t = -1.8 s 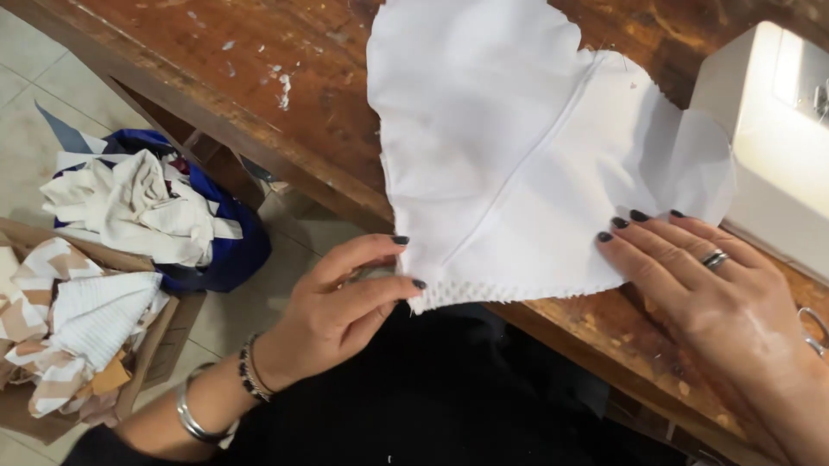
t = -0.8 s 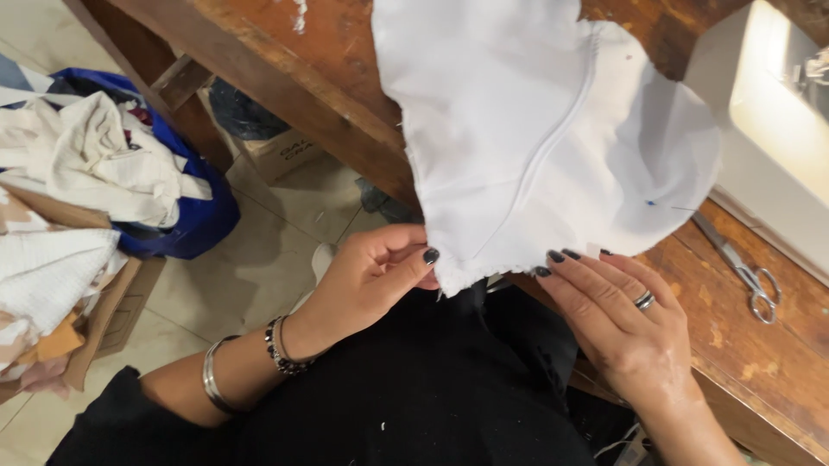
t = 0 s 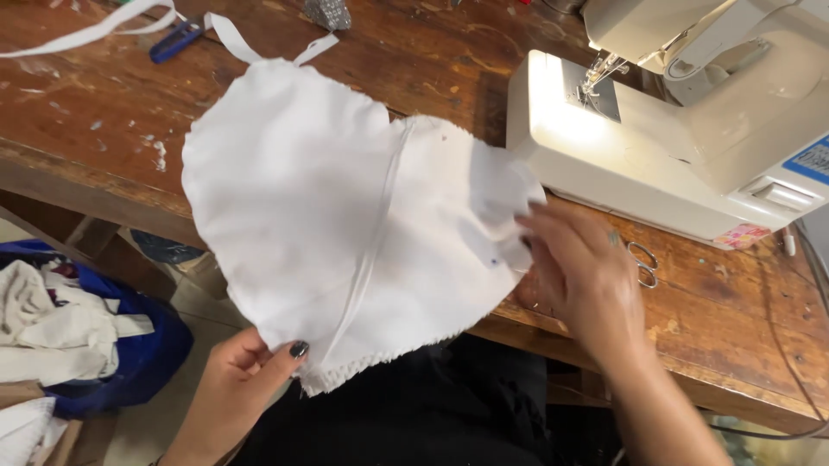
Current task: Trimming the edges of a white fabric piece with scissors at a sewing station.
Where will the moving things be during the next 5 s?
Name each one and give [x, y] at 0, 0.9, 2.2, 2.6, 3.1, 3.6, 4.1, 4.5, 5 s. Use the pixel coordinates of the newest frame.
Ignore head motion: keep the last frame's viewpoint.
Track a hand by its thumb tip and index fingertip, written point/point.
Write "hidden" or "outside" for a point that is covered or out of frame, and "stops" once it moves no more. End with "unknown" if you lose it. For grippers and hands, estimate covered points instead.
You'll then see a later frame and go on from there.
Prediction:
white heart-shaped fabric piece: [356, 220] [369, 180] [417, 172] [392, 174] [369, 187] [361, 198] [365, 205] [359, 214] [353, 219]
left hand: [296, 350]/[306, 346] [344, 338]/[331, 358] [356, 231]/[333, 248] [371, 243]/[389, 202] [312, 255]/[319, 247] [329, 312]/[343, 299] [344, 318]/[321, 329] [335, 336]/[331, 316] [324, 335]/[314, 352]
right hand: [530, 243]/[518, 224] [431, 140]/[434, 133] [422, 293]/[386, 279] [416, 310]/[403, 304] [405, 368]/[391, 324] [372, 366]/[364, 382] [383, 350]/[375, 383] [414, 412]/[400, 400] [468, 313]/[468, 295]

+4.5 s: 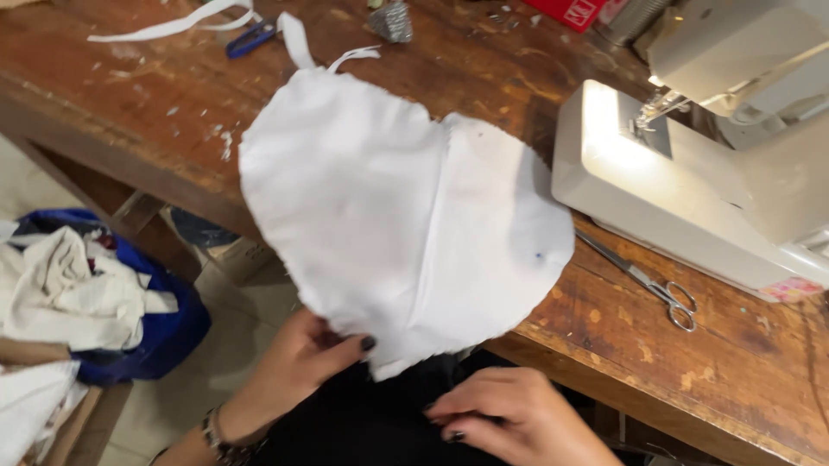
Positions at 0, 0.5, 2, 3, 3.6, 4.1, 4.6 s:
white heart-shaped fabric piece: [404, 220] [397, 225] [400, 214] [406, 205] [418, 198] [418, 186] [421, 159]
left hand: [368, 337]/[365, 317] [354, 335]/[342, 350] [355, 232]/[367, 236] [297, 76]/[280, 55] [349, 168]/[368, 116] [399, 166]/[415, 126] [391, 112]/[406, 79]
right hand: [448, 424]/[432, 411] [504, 331]/[507, 314] [437, 177]/[428, 151] [412, 86]/[416, 81] [421, 329]/[376, 276] [450, 321]/[422, 319] [459, 290]/[430, 290]

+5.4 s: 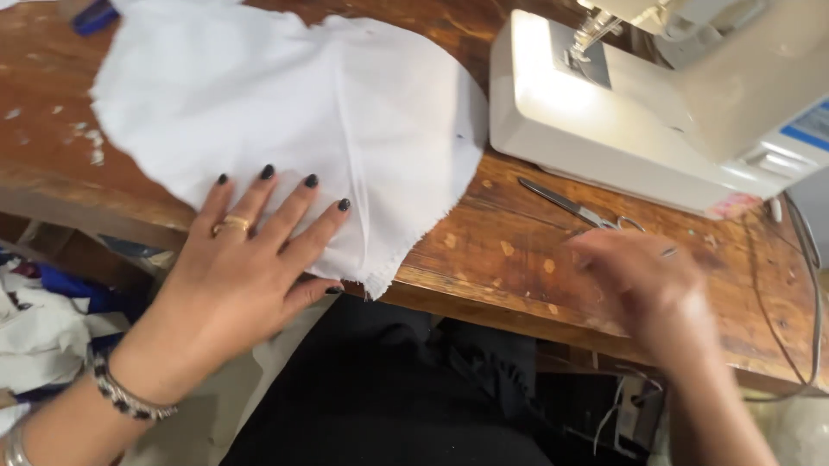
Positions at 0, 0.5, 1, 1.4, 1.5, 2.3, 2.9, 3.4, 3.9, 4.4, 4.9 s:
white heart-shaped fabric piece: [311, 129] [322, 172] [313, 175] [305, 183] [311, 182] [329, 177] stops
silver metal scissors: [589, 216] [597, 240] [624, 278] [610, 305] [568, 339] [533, 357] [538, 354] [537, 350] [539, 346] [534, 340] [539, 348]
left hand: [339, 289]/[342, 209] [413, 318]/[386, 291] [413, 298]/[402, 286] [403, 293]/[401, 307] [403, 292]/[405, 304] [411, 289]/[406, 306] [404, 279]/[403, 308] [408, 274]/[405, 305] [405, 273]/[411, 296] [410, 274]/[419, 295] [415, 276]/[420, 295]
right hand: [581, 257]/[563, 253] [649, 285]/[626, 257] [657, 324]/[649, 299] [617, 388]/[625, 341] [589, 417]/[589, 357] [560, 399]/[558, 355] [571, 418]/[568, 381] [575, 404]/[563, 374] [566, 401]/[567, 365] [566, 389]/[556, 365] [566, 412]/[567, 371]

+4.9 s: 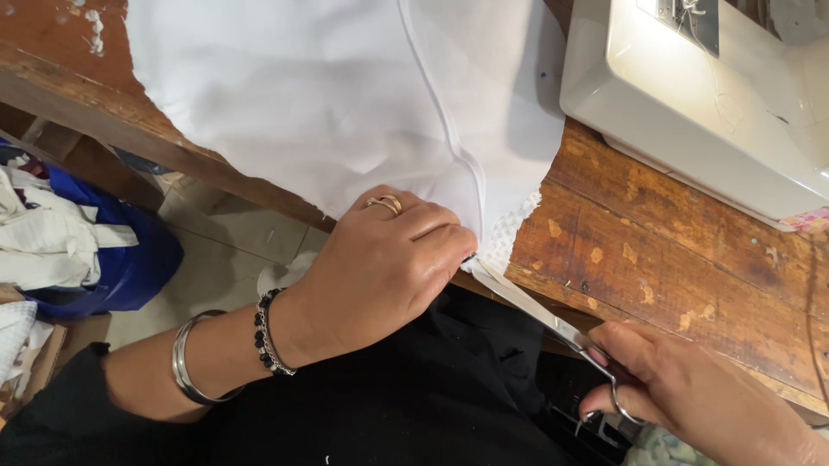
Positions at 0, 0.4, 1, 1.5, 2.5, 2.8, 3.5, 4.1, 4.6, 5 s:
white heart-shaped fabric piece: [373, 91] [375, 92] [368, 90] [365, 78] [356, 90] [359, 87] [360, 88] [359, 88] [355, 87] [350, 71]
silver metal scissors: [566, 333] [564, 322] [650, 286] [498, 308] [575, 331] [569, 316] [571, 317] [567, 311] [578, 313] [474, 311]
left hand: [456, 236]/[458, 259] [447, 235]/[459, 260] [458, 249]/[453, 264] [457, 264]/[445, 267] [448, 239]/[445, 257] [450, 241]/[450, 255] [423, 246]/[411, 271] [441, 241]/[436, 252] [442, 235]/[431, 249] [442, 240]/[438, 243]
right hand: [586, 405]/[593, 362] [593, 380]/[593, 350] [565, 372]/[591, 341] [484, 288]/[508, 281] [585, 405]/[619, 361] [582, 383]/[618, 343] [580, 389]/[611, 340] [578, 379]/[620, 338] [590, 376]/[637, 339] [472, 295]/[495, 259]

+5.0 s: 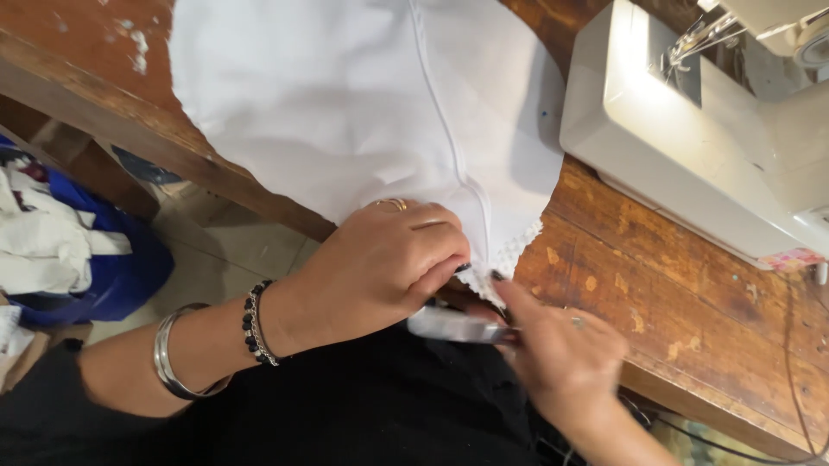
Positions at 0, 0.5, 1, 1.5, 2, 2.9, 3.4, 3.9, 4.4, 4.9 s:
white heart-shaped fabric piece: [389, 110] [401, 109] [402, 112] [413, 111] [421, 107] [394, 116] [394, 118] [407, 112] stops
silver metal scissors: [486, 333] [469, 343] [469, 343] [454, 328] [465, 341] [561, 341] [557, 329] [458, 354] [442, 337] [495, 248]
left hand: [462, 264]/[457, 267] [466, 250]/[456, 256] [455, 255]/[451, 271] [487, 287]/[449, 269] [479, 249]/[470, 253] [477, 259]/[466, 261] [478, 258]/[464, 261] [467, 249]/[468, 253] [466, 240]/[468, 241] [464, 268]/[458, 251]
right hand: [483, 318]/[508, 285] [467, 295]/[490, 284] [484, 299]/[501, 296] [494, 302]/[491, 289] [493, 308]/[496, 294] [565, 414]/[577, 358] [565, 387]/[603, 352] [486, 336]/[491, 297] [472, 299]/[481, 291] [494, 289]/[481, 259]

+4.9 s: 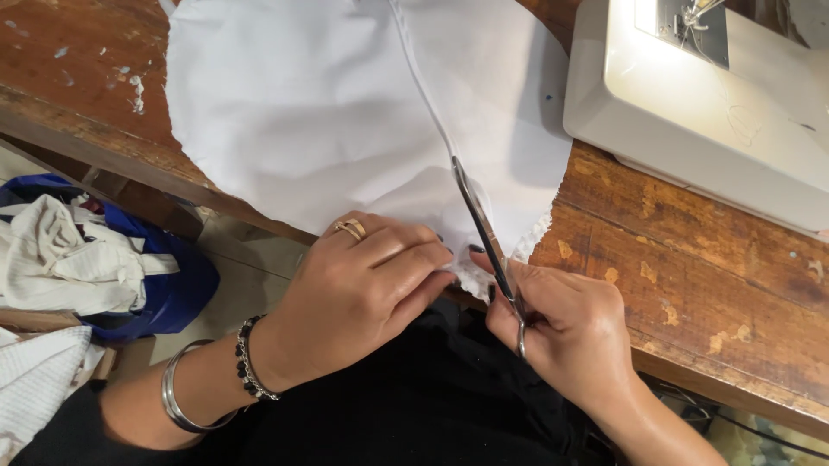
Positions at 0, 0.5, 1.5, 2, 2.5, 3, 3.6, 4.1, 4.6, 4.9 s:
white heart-shaped fabric piece: [382, 119] [366, 127] [365, 139] stops
silver metal scissors: [492, 249] [536, 302] [576, 337] [577, 334] [571, 330] [572, 330] [567, 325] [571, 326] [565, 323] [603, 326]
left hand: [454, 275]/[446, 258] [442, 265]/[431, 271] [443, 273]/[435, 277] [445, 270]/[433, 276] [444, 269]/[434, 277] [444, 268]/[435, 273] [442, 269]/[436, 275] stops
right hand: [495, 291]/[479, 262] [516, 370]/[548, 334] [585, 412]/[625, 364] [587, 402]/[624, 361] [584, 405]/[633, 361] [587, 403]/[639, 361] [579, 397]/[634, 352] [584, 408]/[619, 352] [574, 385]/[628, 350] [603, 406]/[629, 372]

